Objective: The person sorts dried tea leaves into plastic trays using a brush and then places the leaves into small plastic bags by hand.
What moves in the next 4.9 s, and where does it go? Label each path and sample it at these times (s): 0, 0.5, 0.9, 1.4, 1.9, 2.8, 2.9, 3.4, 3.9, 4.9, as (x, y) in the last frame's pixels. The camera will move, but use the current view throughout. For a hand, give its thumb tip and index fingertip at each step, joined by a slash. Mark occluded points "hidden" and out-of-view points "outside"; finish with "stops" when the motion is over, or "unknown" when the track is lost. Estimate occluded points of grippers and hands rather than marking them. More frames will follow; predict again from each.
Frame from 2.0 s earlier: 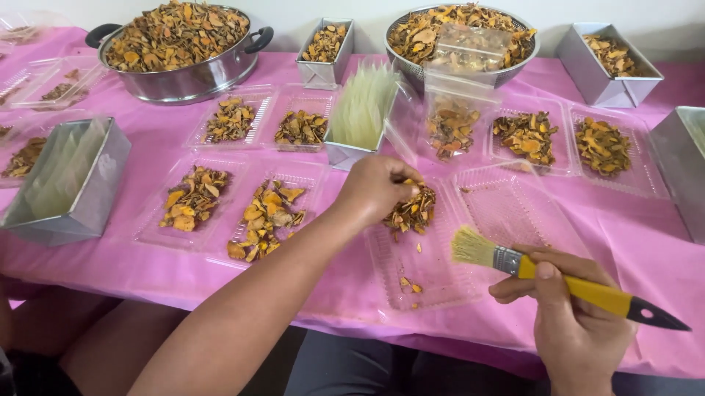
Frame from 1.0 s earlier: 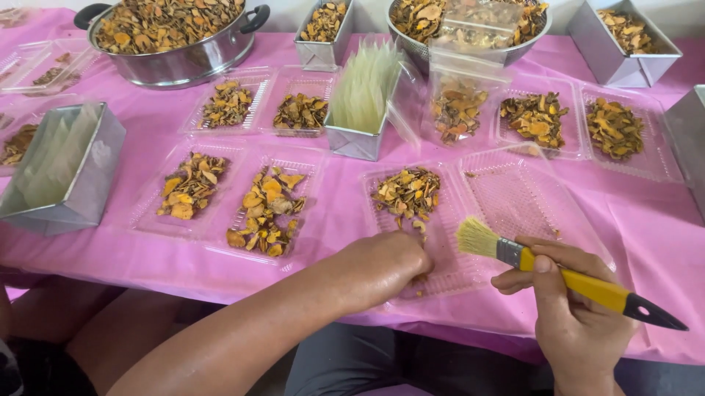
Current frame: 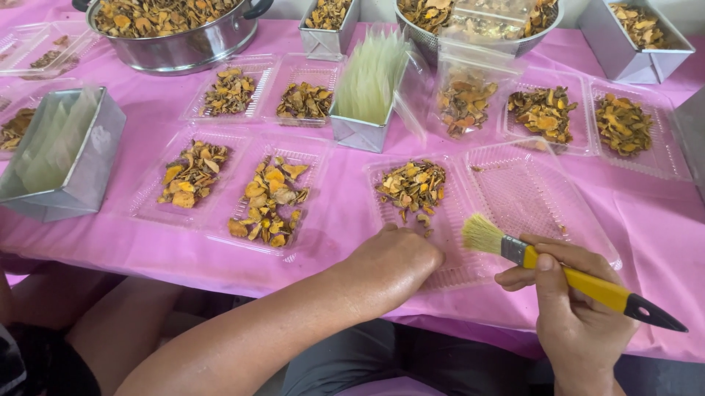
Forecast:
yellow-handled brush: (566, 274) (576, 278) (549, 282) (501, 236) (513, 247) (557, 299) (570, 297) (587, 260) (524, 208) (529, 229)
clear hinged plastic tray: (478, 217) (478, 217) (478, 217) (485, 211) (483, 210) (465, 235) (466, 234) (438, 225) (429, 234) (423, 215)
left hand: (392, 274)/(404, 284) (411, 264)/(412, 278) (436, 180)/(439, 177) (397, 153)/(408, 152) (375, 164)/(381, 161) (392, 344)/(413, 333) (376, 276)/(422, 259) (405, 297)/(417, 260) (423, 307)/(450, 283) (399, 289)/(426, 261)
right hand: (545, 254)/(531, 239) (555, 256)/(550, 248) (525, 265)/(513, 247) (475, 233)/(463, 222) (493, 245)/(478, 239) (540, 308)/(511, 290) (550, 302)/(521, 286) (559, 261)/(538, 255) (503, 217)/(489, 204) (507, 245)/(482, 225)

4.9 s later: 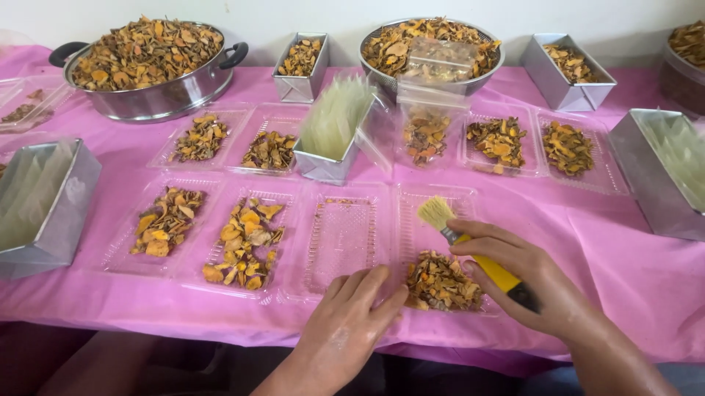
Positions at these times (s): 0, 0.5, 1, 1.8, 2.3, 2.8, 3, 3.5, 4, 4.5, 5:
small clear zip bag: (377, 139) (377, 139) (377, 135) (454, 253) (445, 295) (420, 333) (343, 376) (382, 372) (393, 387) outside outside
left hand: (378, 320)/(401, 290) (409, 325)/(418, 299) (408, 322)/(409, 295) (440, 280)/(432, 177) (437, 338)/(435, 227) (409, 364)/(425, 277) (407, 360)/(431, 341) (373, 388)/(373, 356) outside/(349, 338) (362, 380)/(380, 347) (373, 391)/(377, 337)
right hand: (472, 269)/(448, 252) (510, 245)/(457, 245) (367, 185)/(364, 182) (479, 279)/(468, 245) (470, 262)/(450, 239) (428, 341)/(407, 301) (397, 350)/(403, 363) (431, 354)/(409, 315) (421, 365)/(405, 320) (367, 393)/(347, 381) (356, 391)/(353, 388)

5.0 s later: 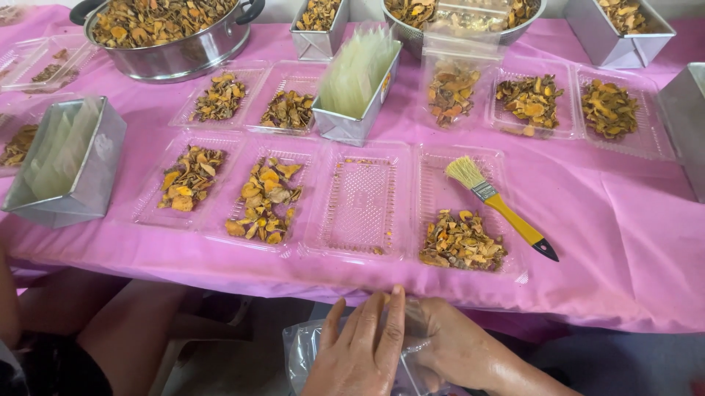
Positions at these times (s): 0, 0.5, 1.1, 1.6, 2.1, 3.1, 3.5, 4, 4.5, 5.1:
small clear zip bag: (358, 354) (359, 332) (384, 222) (369, 205) (362, 211) (395, 180) (389, 257) (394, 252) (383, 267) (368, 274)
pile of dried orange-brown leaves: (462, 242) (462, 242) (448, 244) (441, 242) (444, 242) (444, 242) (444, 242) (444, 242) (450, 237) (453, 233)
left hand: (391, 341)/(396, 291) (406, 354)/(372, 257) (429, 244)/(395, 150) (416, 236)/(401, 125) (423, 226)/(418, 125) (433, 225)/(370, 73) (389, 267)/(456, 126) (321, 288)/(466, 202) (298, 238)/(416, 208) (408, 299)/(385, 203)
right hand: (374, 340)/(371, 338) (448, 301)/(437, 289) (457, 230)/(448, 236) (450, 224)/(433, 218) (437, 171)/(434, 156) (469, 145)/(413, 118) (429, 200)/(435, 222) (453, 221)/(415, 208) (458, 252)/(438, 271) (449, 226)/(435, 195)

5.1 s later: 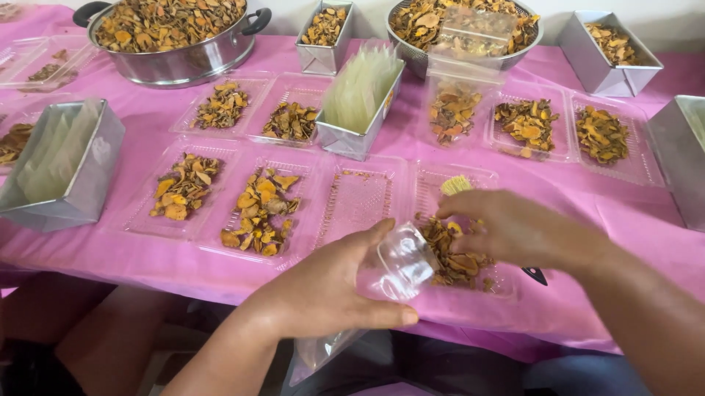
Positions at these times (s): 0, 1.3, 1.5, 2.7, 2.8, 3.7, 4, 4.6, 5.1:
yellow-handled brush: (474, 204) (474, 204) (474, 204) (474, 204) (492, 232) (483, 245) (478, 236) (504, 205) (533, 233)
small clear zip bag: (372, 293) (359, 262) (366, 256) (332, 235) (270, 249) (307, 265) (341, 272) (367, 278) (369, 276)
left hand: (414, 320)/(389, 222) (429, 266)/(406, 190) (433, 261)/(408, 188) (391, 301)/(305, 143) (310, 329)/(230, 142) (354, 306)/(266, 195) (375, 314)/(305, 208) (404, 323)/(343, 218) (404, 321)/(347, 214)
right hand: (450, 246)/(436, 214) (444, 227)/(440, 181) (443, 218)/(435, 195) (496, 187)/(489, 170) (476, 235)/(477, 216) (480, 256)/(479, 234) (488, 251)/(474, 223) (526, 205)/(506, 208) (560, 238)/(543, 238)

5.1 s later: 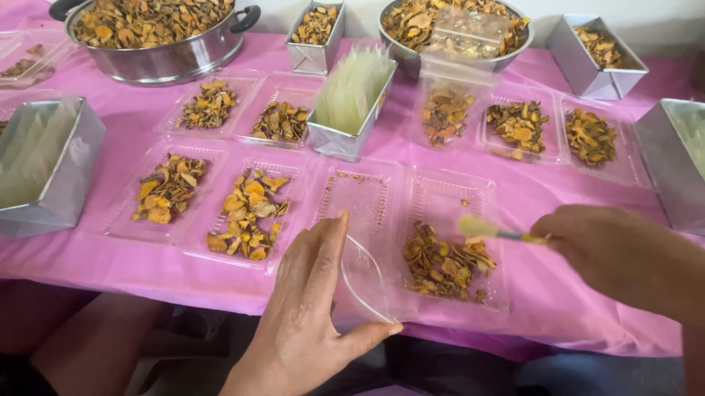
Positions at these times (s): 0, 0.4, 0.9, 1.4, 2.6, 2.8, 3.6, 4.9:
yellow-handled brush: (527, 236) (489, 210) (474, 199) stops
small clear zip bag: (361, 282) (377, 284) (375, 275) (369, 261) (408, 243) (287, 267) (365, 263) (377, 254)
pile of dried orange-brown leaves: (447, 263) (447, 263) (442, 261) (449, 248) (427, 260) (427, 260) hidden (455, 232)
left hand: (397, 327)/(339, 217) (408, 329)/(357, 222) (410, 318)/(380, 221) (417, 286)/(383, 202) (449, 288)/(350, 169) (328, 341)/(212, 166) (397, 303)/(368, 206) (444, 269)/(416, 183)
right hand: (551, 240)/(534, 239) (507, 214)/(484, 208) (445, 286)/(416, 239) (443, 226)/(431, 209) (497, 177)/(488, 129) (440, 236)/(423, 203) (414, 258)/(404, 255) (468, 231)/(452, 206)

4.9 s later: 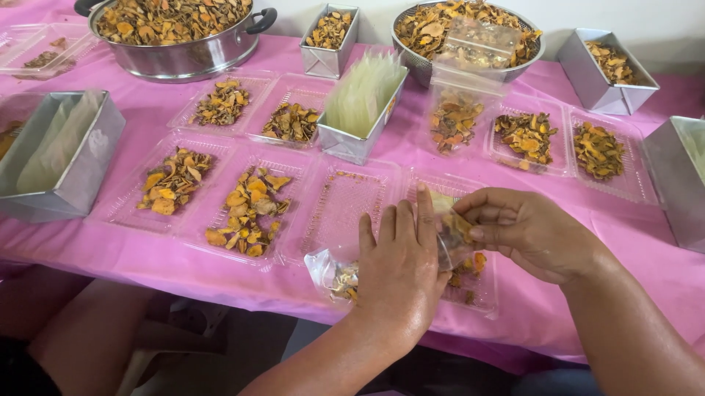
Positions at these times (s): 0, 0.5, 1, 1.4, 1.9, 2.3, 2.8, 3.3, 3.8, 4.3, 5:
small clear zip bag: (380, 255) (389, 253) (408, 252) (295, 279) (351, 274) (359, 272) (374, 268) (369, 278) (374, 274) (377, 266) (315, 282)
pile of dried orange-brown leaves: (458, 236) (450, 229) (450, 266) (450, 266) (443, 266) (441, 274) (447, 269) (452, 264) (445, 248) (435, 223) (321, 291)
left hand: (446, 274)/(422, 187) (459, 273)/(414, 179) (447, 304)/(341, 183) (311, 371)/(231, 178) (386, 334)/(310, 201) (389, 319)/(334, 206) (393, 317)/(358, 209) (410, 323)/(390, 218) (419, 314)/(381, 214) (452, 282)/(405, 195) (390, 351)/(237, 202)
right hand: (471, 237)/(457, 212) (457, 215)/(451, 194) (546, 175)/(544, 154) (471, 294)/(438, 255) (432, 266)/(411, 240) (430, 263)/(426, 264) (415, 289)/(411, 281) (474, 290)/(431, 267) (437, 278)/(426, 271) (444, 237)/(435, 218) (426, 263)/(411, 232)

